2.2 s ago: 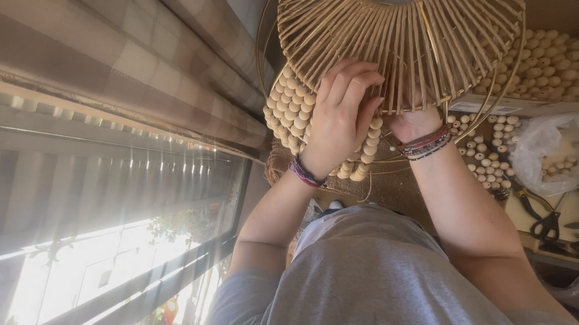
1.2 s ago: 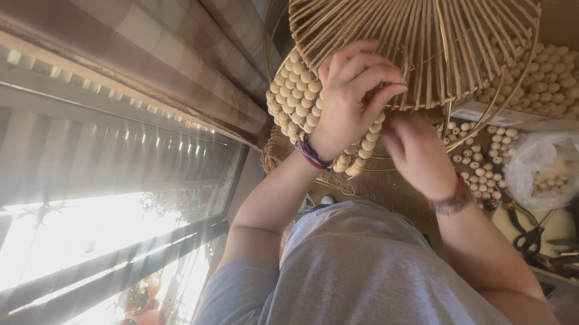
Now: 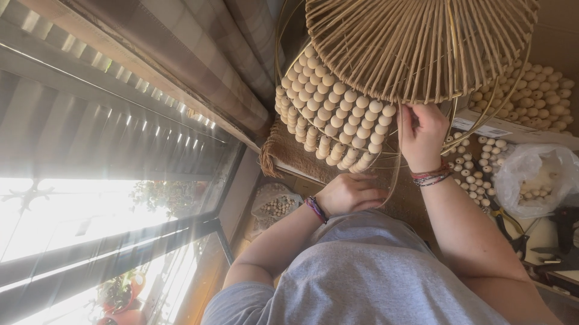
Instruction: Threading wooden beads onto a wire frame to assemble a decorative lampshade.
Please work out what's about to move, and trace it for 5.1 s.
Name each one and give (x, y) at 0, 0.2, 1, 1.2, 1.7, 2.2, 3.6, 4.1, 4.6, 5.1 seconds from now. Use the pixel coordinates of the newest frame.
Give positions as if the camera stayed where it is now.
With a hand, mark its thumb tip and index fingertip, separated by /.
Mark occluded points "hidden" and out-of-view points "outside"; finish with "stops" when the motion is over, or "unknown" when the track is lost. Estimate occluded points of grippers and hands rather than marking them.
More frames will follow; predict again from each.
tan twine cord: (397, 167) (384, 162) (359, 190) (408, 192) (391, 171) (394, 181) (379, 173) (373, 162) (378, 166) (374, 161)
left hand: (380, 205)/(386, 193) (376, 209)/(382, 194) (367, 174)/(400, 169) (393, 138)/(420, 111) (349, 209)/(392, 200) (399, 113)/(407, 111) (392, 101)/(399, 89) (385, 104)/(393, 81) (385, 101)/(395, 77) (406, 96)/(398, 79)
right hand: (402, 104)/(403, 107) (401, 101)/(402, 106) (396, 103)/(399, 113) (400, 104)/(399, 117) (399, 109)/(397, 119) (402, 106)/(411, 130) (394, 93)/(388, 81) (407, 88)/(391, 79) (398, 89)/(397, 78) (397, 91)/(403, 70)

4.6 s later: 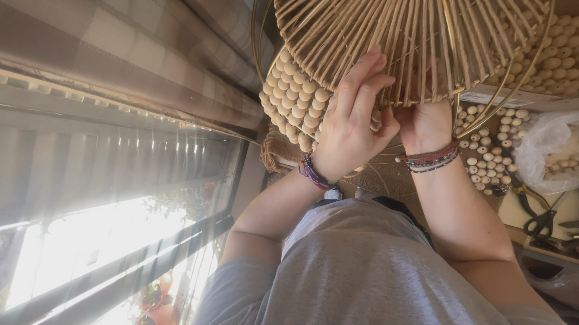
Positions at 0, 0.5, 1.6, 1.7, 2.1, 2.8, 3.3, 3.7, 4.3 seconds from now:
tan twine cord: (380, 176) (375, 174) (408, 152) (401, 157) (372, 168) (349, 159) (394, 180) (416, 179) (422, 199)
left hand: (381, 107)/(389, 81) (404, 103)/(393, 84) (405, 165)/(402, 163) (398, 189)/(396, 185) (374, 172)/(398, 187) (378, 157)/(382, 173) (355, 127)/(375, 117) (394, 129)/(412, 120) (391, 185)/(387, 183)
right hand: (397, 82)/(395, 69) (396, 88)/(401, 62) (399, 108)/(400, 132) (393, 108)/(392, 128) (402, 104)/(401, 119) (402, 92)/(411, 115) (400, 92)/(404, 111) (406, 99)/(404, 116) (394, 88)/(389, 81)

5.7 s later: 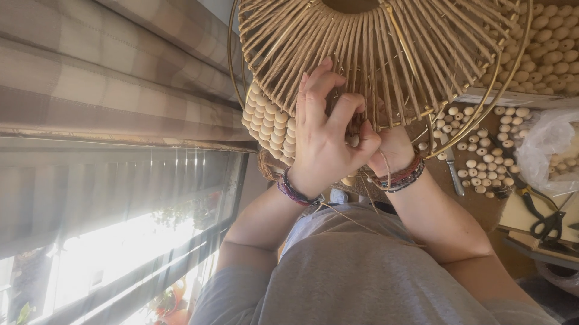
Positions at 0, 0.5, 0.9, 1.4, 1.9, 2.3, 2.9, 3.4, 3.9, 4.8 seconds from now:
tan twine cord: (369, 194) (367, 192) (370, 200) (377, 231) (403, 186) (383, 208) (390, 195) (381, 201) (385, 231) (373, 161)
left hand: (364, 121)/(359, 108) (390, 115)/(363, 103) (377, 108)/(366, 113) (396, 173)/(398, 171) (378, 219)/(373, 217) (371, 221)/(363, 219) (375, 214)/(369, 218) (379, 216)/(376, 217) (380, 221)/(385, 214) (368, 176)/(371, 178)
right hand: (389, 103)/(385, 107) (362, 106)/(364, 122) (369, 127)/(377, 148) (424, 119)/(422, 141) (428, 107)/(424, 130) (417, 180)/(392, 165) (388, 214)/(387, 200) (392, 204)/(383, 193) (429, 135)/(445, 131) (435, 114)/(428, 134)

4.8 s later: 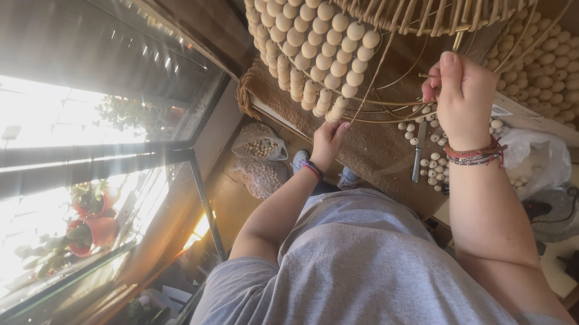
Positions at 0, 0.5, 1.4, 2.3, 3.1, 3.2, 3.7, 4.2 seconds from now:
tan twine cord: (362, 104) (381, 120) (404, 102) (454, 120) (525, 139) stops
left hand: (347, 126)/(349, 130) (356, 127)/(362, 123) (413, 122)/(414, 112) (443, 128)/(452, 115) (507, 140)/(514, 137) (508, 138)/(513, 135) stops
right hand: (450, 53)/(430, 80) (448, 52)/(429, 80) (445, 54)/(428, 82) (449, 119)/(449, 113) (494, 183)/(501, 179) (489, 176)/(498, 174) (480, 167)/(500, 163) (539, 167)/(535, 166)

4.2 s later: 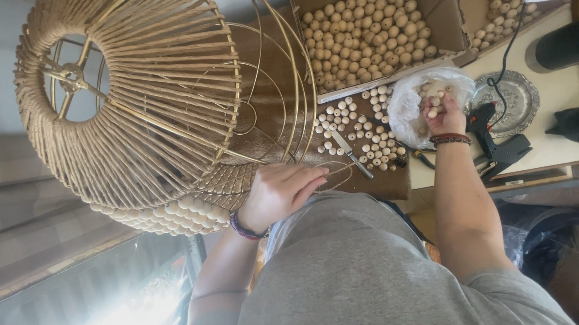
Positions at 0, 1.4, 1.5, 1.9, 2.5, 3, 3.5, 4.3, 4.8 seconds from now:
tan twine cord: (335, 172) (322, 174) (318, 177) (320, 172) (319, 172) (314, 173) (313, 171) (311, 175) (319, 173)
handful of wooden beads: (435, 107) (360, 139) (353, 141) (361, 144) (358, 143) (333, 157) (332, 156) (323, 166) (335, 159)
left hand: (324, 178)/(327, 174) (313, 179)/(317, 179) (311, 180)/(315, 180) (310, 179)/(312, 181) (308, 179)/(309, 180) (310, 178)/(309, 176) (313, 181)/(306, 175) (317, 184)/(305, 171) (300, 180)/(306, 182)
right hand: (445, 92)/(442, 93) (363, 129)/(352, 126) (356, 131)/(343, 129) (362, 136)/(353, 130) (359, 138)/(354, 132) (332, 148)/(328, 144) (347, 144)/(337, 140) (330, 161)/(321, 151) (333, 163)/(322, 160)

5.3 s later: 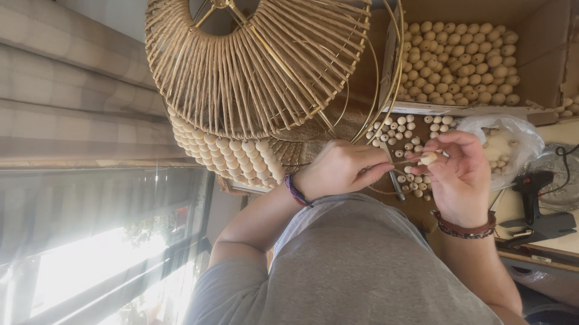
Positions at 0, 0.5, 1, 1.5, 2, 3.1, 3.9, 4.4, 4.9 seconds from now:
tan twine cord: (402, 162) (400, 163) (400, 166) (400, 169) (403, 160) (409, 172) (412, 165) (406, 173) (405, 176)
handful of wooden beads: (428, 158) (434, 153) (414, 163) hidden hidden hidden hidden hidden hidden
left hand: (391, 168)/(382, 170) (391, 168)/(382, 170) (393, 171)/(385, 170) (393, 176)/(391, 172) (391, 169)/(386, 178) (394, 172)/(398, 178) (401, 166)/(398, 172) (394, 175)/(391, 182) (393, 176)/(389, 183)
right hand: (431, 162)/(440, 140) (443, 157)/(436, 144) (416, 165)/(414, 153) (406, 169)/(409, 158) (429, 144)/(428, 141) (447, 154)/(442, 147) (419, 134)/(414, 128) (441, 176)/(444, 152) (427, 174)/(442, 158)

